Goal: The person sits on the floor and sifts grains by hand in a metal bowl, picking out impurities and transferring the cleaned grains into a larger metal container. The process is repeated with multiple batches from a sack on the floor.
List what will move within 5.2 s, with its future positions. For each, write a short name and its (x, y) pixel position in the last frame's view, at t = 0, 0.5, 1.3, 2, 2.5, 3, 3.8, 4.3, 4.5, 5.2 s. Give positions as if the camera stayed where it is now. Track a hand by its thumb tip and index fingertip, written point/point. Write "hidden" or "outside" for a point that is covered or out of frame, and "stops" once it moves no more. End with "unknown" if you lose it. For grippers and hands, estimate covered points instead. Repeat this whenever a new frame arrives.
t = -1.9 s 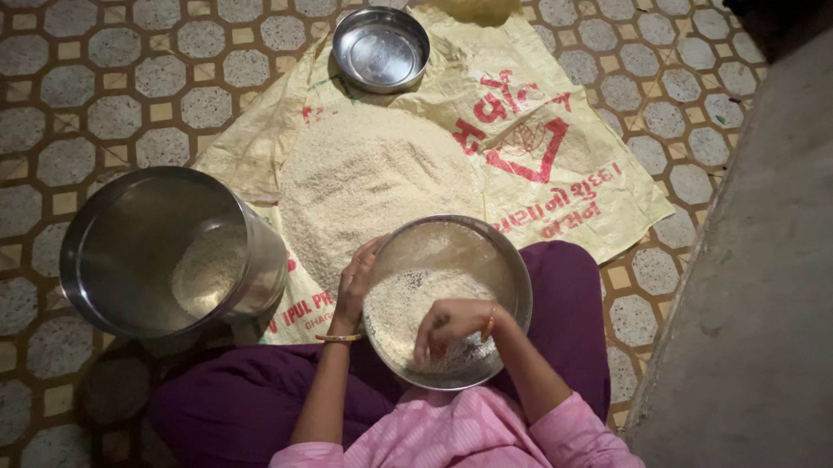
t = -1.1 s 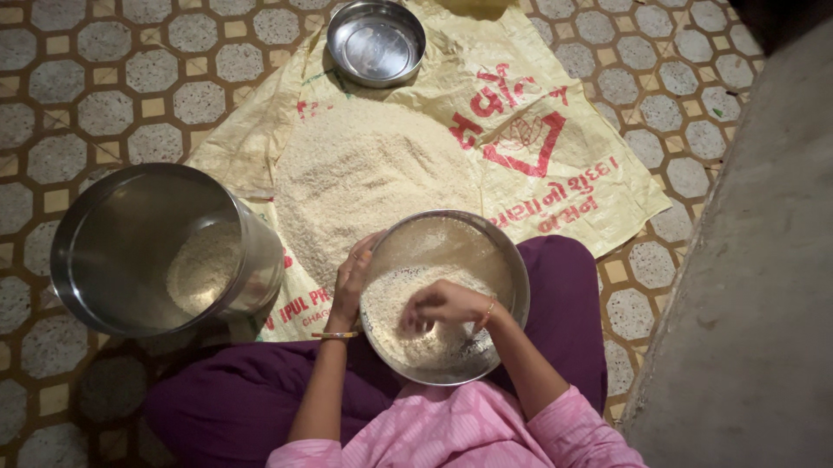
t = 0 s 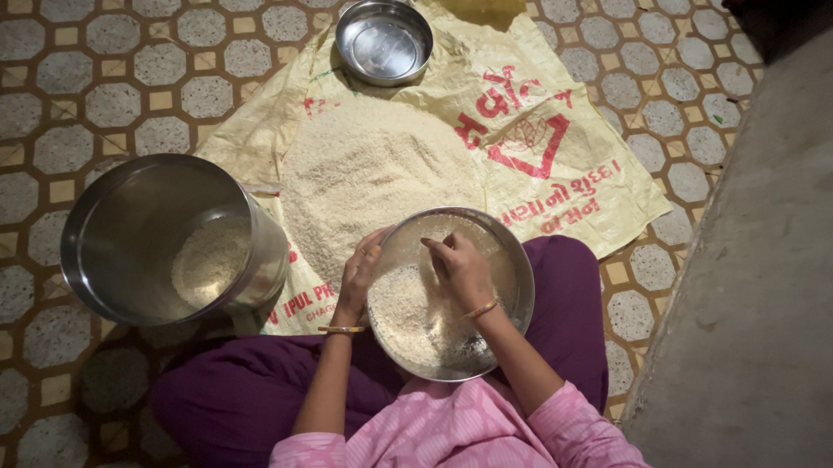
left hand: (377, 251)/(389, 231) (376, 252)/(388, 232) (378, 253)/(390, 231) (378, 251)/(391, 231) (375, 250)/(390, 230) (379, 251)/(391, 230) (375, 247)/(389, 228) (374, 247)/(388, 229) (373, 245)/(388, 228) (359, 241)/(376, 224)
right hand: (434, 253)/(424, 244) (428, 244)/(429, 243) (410, 244)/(409, 241) (410, 243)/(412, 240) (409, 247)/(411, 244) (416, 243)/(411, 242) (433, 253)/(443, 245) (560, 190)/(565, 186) (466, 262)/(464, 255) (453, 240)/(445, 227)

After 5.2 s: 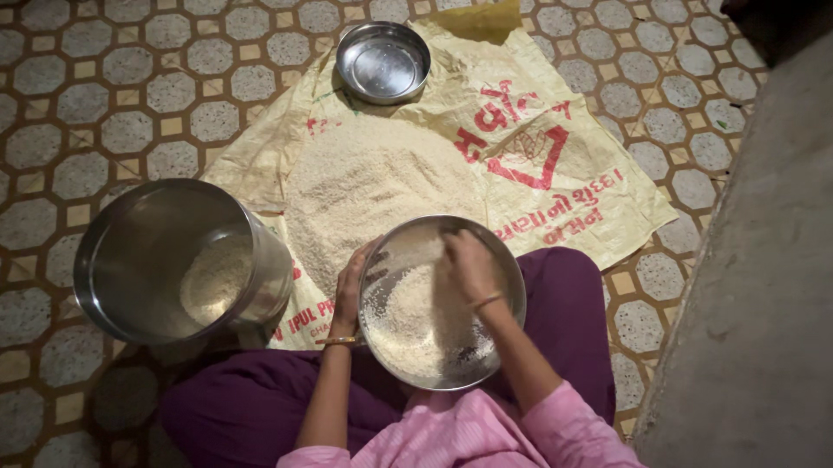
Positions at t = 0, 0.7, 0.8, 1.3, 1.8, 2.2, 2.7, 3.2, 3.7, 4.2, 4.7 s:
round steel sieve: (442, 303) (440, 305) (438, 304) (438, 306) (408, 277) (83, 226) (175, 203) (191, 228) (62, 259) (322, 184) (511, 111)
left hand: (358, 257)/(376, 240) (356, 257)/(376, 241) (356, 256)/(375, 241) (361, 265)/(375, 247) (312, 261)/(328, 252) (9, 309)/outside (238, 254)/(185, 218) (267, 260)/(250, 219) (143, 331)/(52, 396) (289, 289)/(266, 292) (373, 244)/(345, 218)
right hand: (452, 254)/(444, 242) (431, 284)/(422, 278) (463, 266)/(460, 259) (406, 314)/(397, 298) (504, 228)/(507, 218) (480, 249)/(477, 241) (476, 255)/(473, 248) (470, 256)/(467, 250) (464, 258)/(460, 253) (449, 227)/(401, 234) (513, 184)/(538, 167)

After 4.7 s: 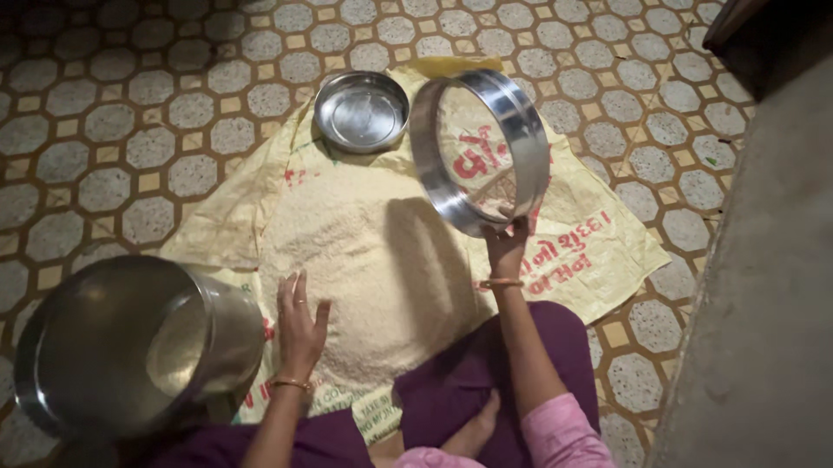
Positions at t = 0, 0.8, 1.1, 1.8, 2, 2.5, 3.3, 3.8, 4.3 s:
round steel sieve: (479, 152) (434, 186) (457, 196) (423, 229) (451, 222) (396, 272) (414, 288) (411, 290) (402, 293)
left hand: (329, 297)/(303, 268) (340, 300)/(311, 272) (340, 312)/(310, 281) (327, 318)/(301, 285) (321, 314)/(302, 285) (279, 301)/(299, 282) (354, 322)/(331, 288) (353, 312)/(336, 290) (351, 328)/(341, 297)
right hand: (484, 225)/(509, 208) (460, 247)/(493, 228) (483, 247)/(505, 240) (481, 266)/(454, 264) (485, 267)/(463, 262) (457, 279)/(444, 291) (502, 265)/(468, 267) (499, 264)/(473, 266) (466, 271)/(466, 268)

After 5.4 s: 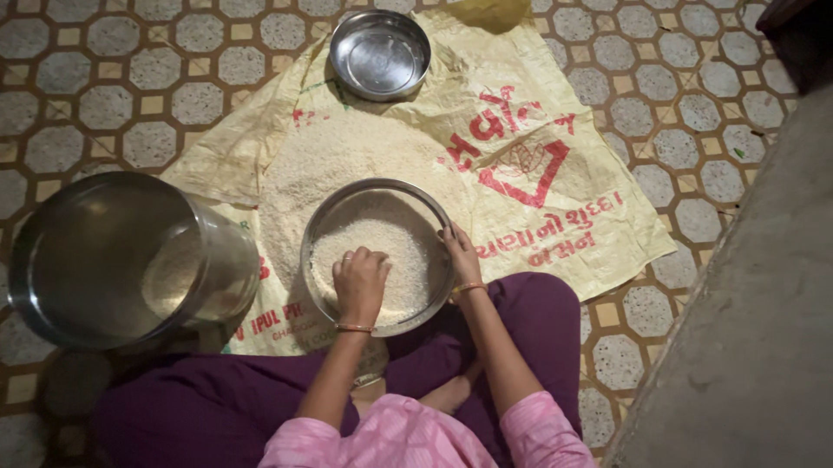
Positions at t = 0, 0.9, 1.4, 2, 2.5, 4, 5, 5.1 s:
left hand: (389, 267)/(384, 256) (364, 257)/(359, 258) (378, 273)/(372, 263) (378, 231)/(381, 228) (410, 263)/(409, 269) (363, 253)/(359, 251) (534, 146)/(537, 119) (579, 125)/(586, 95)

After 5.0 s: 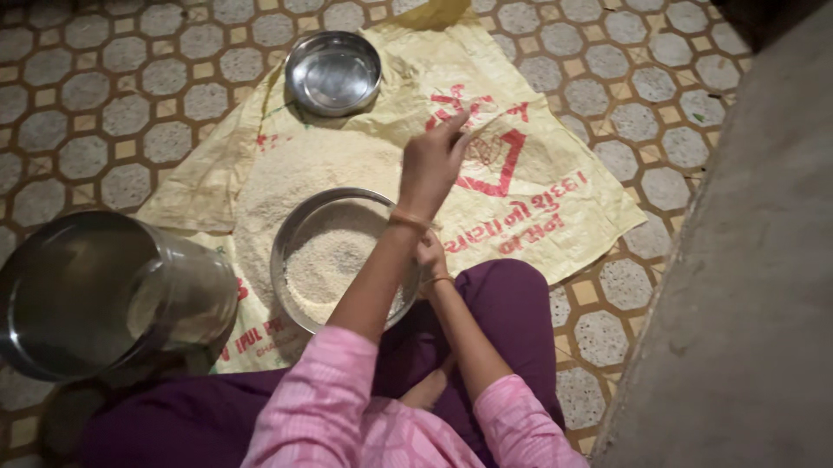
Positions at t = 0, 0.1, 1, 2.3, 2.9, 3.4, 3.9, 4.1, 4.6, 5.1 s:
round steel sieve: (346, 263) (345, 259) (353, 261) (358, 245) (363, 245) (355, 255) stops
left hand: (469, 137)/(468, 111) (504, 112)/(505, 83) (305, 286)/(280, 256) (302, 266)/(284, 250) (306, 269)/(297, 268) (294, 267)/(287, 263) (307, 271)/(301, 249) (376, 303)/(383, 303) (310, 265)/(309, 243) (410, 265)/(412, 254)
right hand: (410, 232)/(406, 225) (413, 232)/(408, 229) (426, 229)/(421, 232) (453, 216)/(422, 222) (453, 223)/(425, 229) (417, 231)/(419, 234) (417, 226)/(414, 237) stops

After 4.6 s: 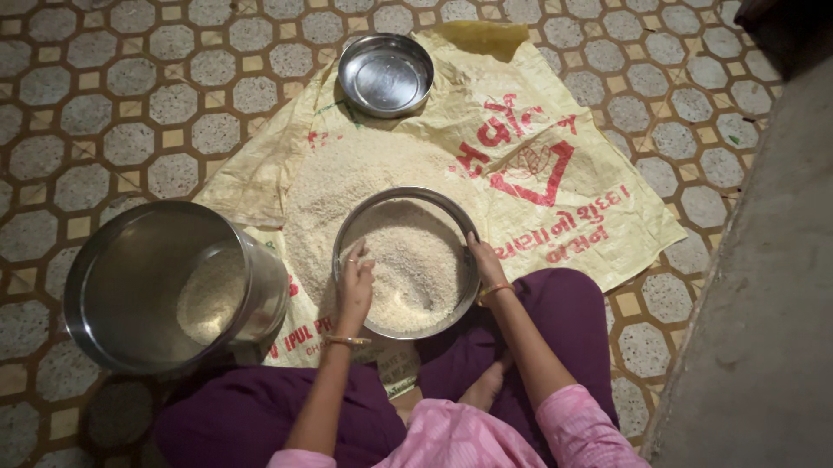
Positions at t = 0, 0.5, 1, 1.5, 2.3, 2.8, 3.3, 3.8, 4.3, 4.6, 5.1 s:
left hand: (366, 266)/(364, 244) (457, 270)/(457, 260) (366, 245)/(357, 233) (403, 297)/(400, 297) (388, 261)/(378, 250) (389, 248)/(385, 235) (439, 288)/(435, 283) (405, 257)/(403, 259) (397, 257)/(397, 261) (379, 245)/(373, 243) (432, 300)/(422, 307)

